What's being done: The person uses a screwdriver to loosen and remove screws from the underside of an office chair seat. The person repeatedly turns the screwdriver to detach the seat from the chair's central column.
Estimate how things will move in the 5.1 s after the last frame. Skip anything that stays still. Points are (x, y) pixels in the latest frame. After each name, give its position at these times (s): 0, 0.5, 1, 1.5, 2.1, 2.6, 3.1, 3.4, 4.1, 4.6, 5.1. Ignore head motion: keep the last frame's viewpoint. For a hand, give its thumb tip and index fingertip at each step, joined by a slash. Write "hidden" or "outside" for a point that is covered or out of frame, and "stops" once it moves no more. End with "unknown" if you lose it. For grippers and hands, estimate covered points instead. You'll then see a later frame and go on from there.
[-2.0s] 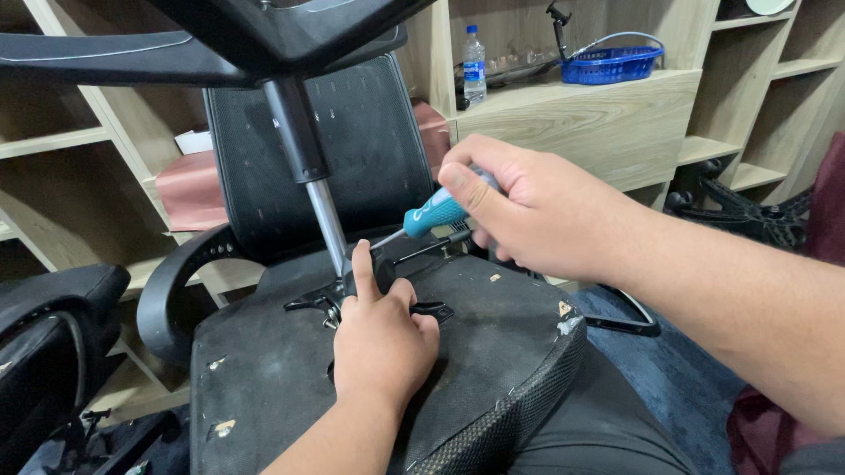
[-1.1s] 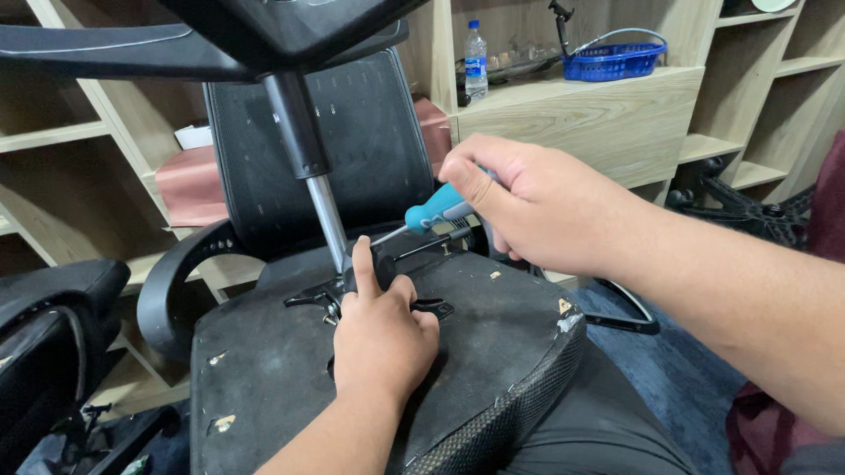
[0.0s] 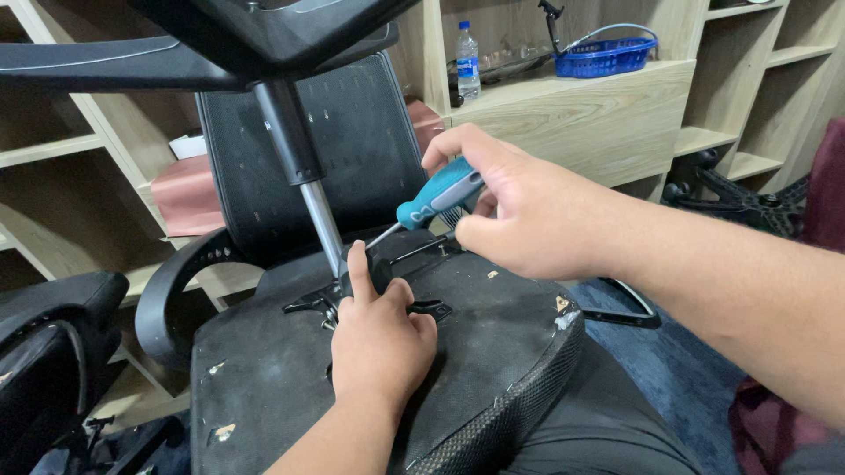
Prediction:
teal and gray screwdriver: (425, 206) (425, 208) (417, 215) (411, 218) (415, 215) (417, 209) (432, 209) (432, 210) (429, 207) (426, 211) (432, 213)
right hand: (449, 222)/(418, 163) (443, 221)/(424, 164) (434, 206)/(428, 163) (438, 225)/(432, 181) (428, 203)/(408, 165) (444, 207)/(425, 156) (455, 209)/(449, 167) (465, 198)/(446, 169) (442, 198)/(434, 167) (438, 194)/(444, 185) (455, 193)/(452, 191)

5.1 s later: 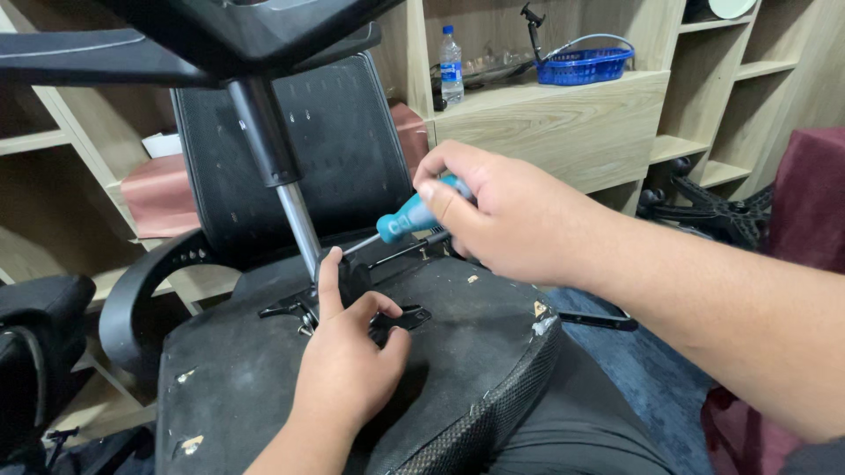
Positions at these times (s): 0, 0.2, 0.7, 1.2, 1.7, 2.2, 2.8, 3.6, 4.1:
right hand: (428, 201)/(426, 198) (435, 214)/(416, 170) (423, 207)/(416, 188) (414, 211)/(419, 176) (425, 205)/(427, 194) (429, 196)/(423, 195) (430, 222)/(401, 182) (412, 198)/(400, 179) (428, 220)/(397, 172)

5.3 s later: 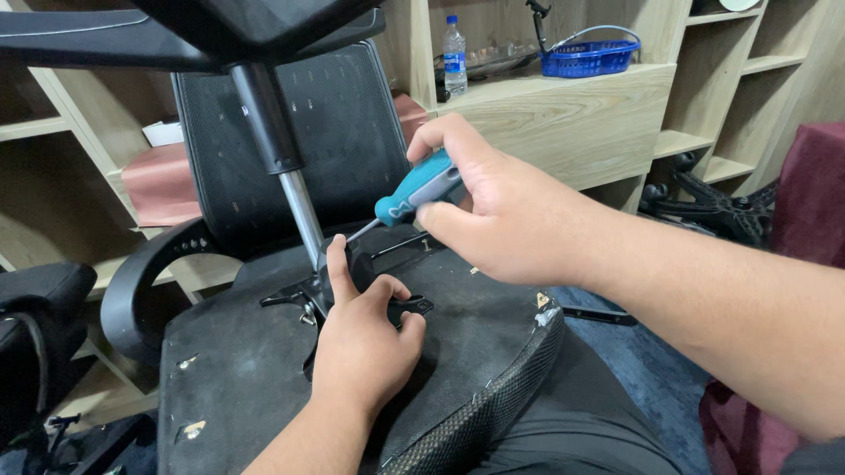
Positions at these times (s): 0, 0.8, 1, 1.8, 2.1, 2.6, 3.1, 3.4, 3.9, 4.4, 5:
right hand: (421, 207)/(410, 156) (432, 210)/(416, 154) (429, 163)/(426, 183) (427, 187)/(434, 191) (445, 215)/(421, 173) (421, 189)/(422, 185) (426, 180)/(423, 184) (423, 207)/(414, 174) (414, 214)/(405, 162) (411, 206)/(416, 168) (424, 180)/(416, 173)

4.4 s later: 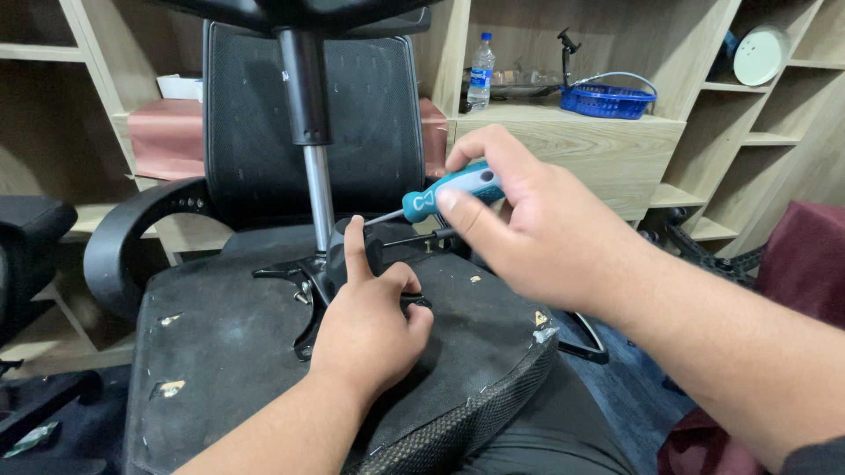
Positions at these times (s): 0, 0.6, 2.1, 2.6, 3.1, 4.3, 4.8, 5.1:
teal and gray screwdriver: (433, 201) (431, 200) (438, 197) (440, 199) (438, 204) (459, 188) (459, 195) (450, 197)
left hand: (416, 314)/(413, 293) (415, 315)/(410, 294) (410, 318)/(408, 299) (408, 327)/(406, 305) (408, 327)/(408, 305) (380, 241)/(373, 213) (377, 252)/(370, 216) (377, 262)/(370, 226)
right hand: (454, 205)/(463, 170) (468, 183)/(458, 175) (459, 174)/(458, 177) (472, 212)/(462, 164) (470, 196)/(467, 185) (505, 178)/(504, 149) (512, 165)/(498, 152) (493, 200)/(490, 158)

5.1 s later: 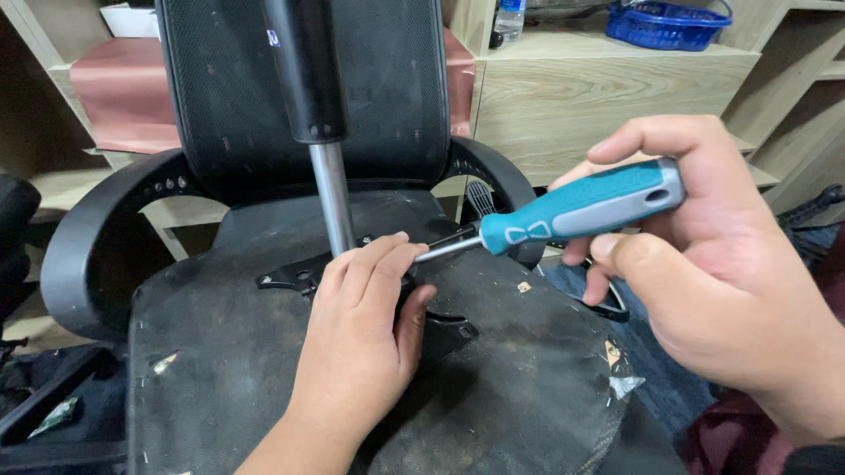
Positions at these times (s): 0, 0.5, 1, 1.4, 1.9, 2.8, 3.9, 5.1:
teal and gray screwdriver: (544, 220) (513, 226) (525, 263) (515, 251) (504, 256) (505, 236) (510, 246) (511, 235)
left hand: (425, 292)/(415, 246) (415, 304)/(400, 245) (413, 342)/(400, 231) (398, 331)/(393, 229) (395, 330)/(389, 228) (399, 330)/(388, 229) (395, 338)/(386, 233) (395, 340)/(389, 226)
right hand: (618, 232)/(616, 165) (578, 245)/(553, 158) (585, 242)/(571, 217) (570, 248)/(570, 200) (566, 231)/(553, 209) (566, 252)/(554, 169) (553, 252)/(544, 198) (552, 243)/(560, 176)

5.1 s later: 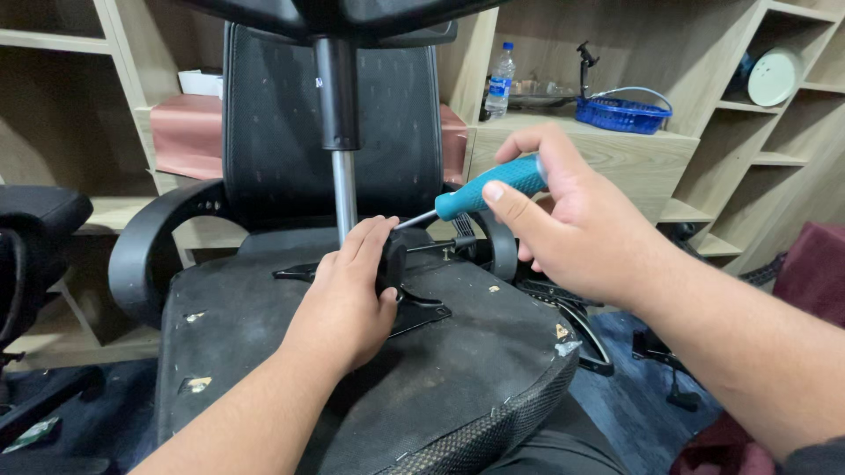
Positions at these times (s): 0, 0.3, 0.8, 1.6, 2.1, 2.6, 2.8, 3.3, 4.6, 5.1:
right hand: (493, 197)/(500, 164) (492, 206)/(502, 168) (521, 187)/(514, 160) (513, 216)/(506, 162) (510, 215)/(502, 171) (514, 198)/(494, 185) (509, 207)/(493, 165) (509, 212)/(495, 166) (502, 224)/(490, 169) (503, 216)/(505, 172)

